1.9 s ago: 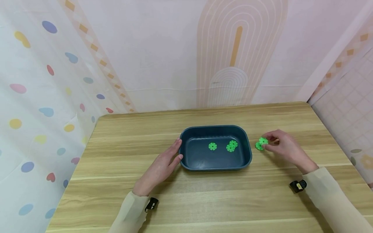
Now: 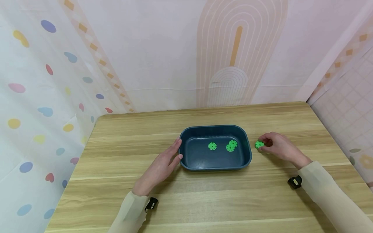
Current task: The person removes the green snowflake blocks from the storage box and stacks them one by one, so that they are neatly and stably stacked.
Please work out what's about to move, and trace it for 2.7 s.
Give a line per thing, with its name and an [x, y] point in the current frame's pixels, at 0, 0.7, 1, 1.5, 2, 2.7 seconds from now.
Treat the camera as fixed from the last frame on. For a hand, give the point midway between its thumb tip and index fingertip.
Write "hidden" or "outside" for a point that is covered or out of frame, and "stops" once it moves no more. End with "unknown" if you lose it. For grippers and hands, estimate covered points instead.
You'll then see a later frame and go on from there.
right hand: [249, 146] [249, 145] [249, 138] [238, 135] [220, 140] [206, 145]

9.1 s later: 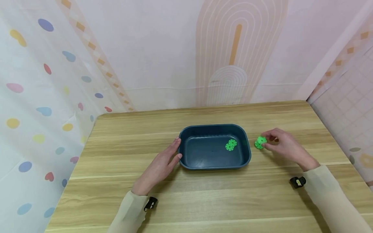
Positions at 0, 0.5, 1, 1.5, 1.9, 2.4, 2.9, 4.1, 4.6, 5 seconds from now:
right hand: [253, 141] [252, 143] [251, 143] [250, 144] [250, 144] [250, 144] [250, 144] [224, 143] [209, 146] [207, 147]

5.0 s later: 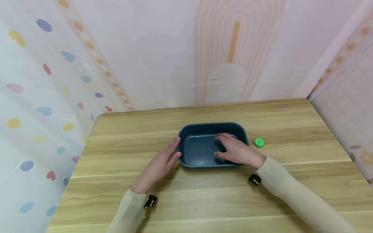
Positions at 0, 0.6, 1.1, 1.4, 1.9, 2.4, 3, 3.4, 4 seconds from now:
green snowflake block: hidden hidden [216, 143] [216, 143] [216, 143] [216, 144] [215, 142] [217, 140] [223, 137]
green snowflake block: [224, 147] [217, 149] stops
right hand: [206, 146] [200, 149] [205, 141] [206, 142] [207, 143] [206, 144] [206, 142] [207, 141] [213, 138]

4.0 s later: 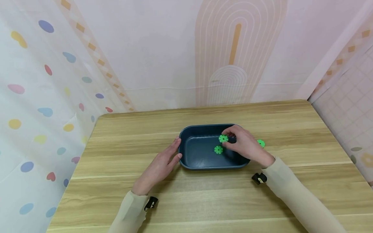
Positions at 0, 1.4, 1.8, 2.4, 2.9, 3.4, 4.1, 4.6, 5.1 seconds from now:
green snowflake block: [223, 138] [246, 134] [251, 134] [258, 134] [263, 137] [261, 141] stops
right hand: [214, 139] [236, 134] [241, 134] [248, 134] [252, 138] [252, 141] [250, 143] stops

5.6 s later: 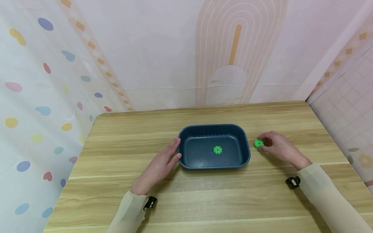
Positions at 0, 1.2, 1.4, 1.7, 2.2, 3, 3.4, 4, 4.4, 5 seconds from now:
right hand: [248, 143] [241, 132] [236, 133] [229, 137] [218, 142] [211, 145] [209, 147] [208, 149] stops

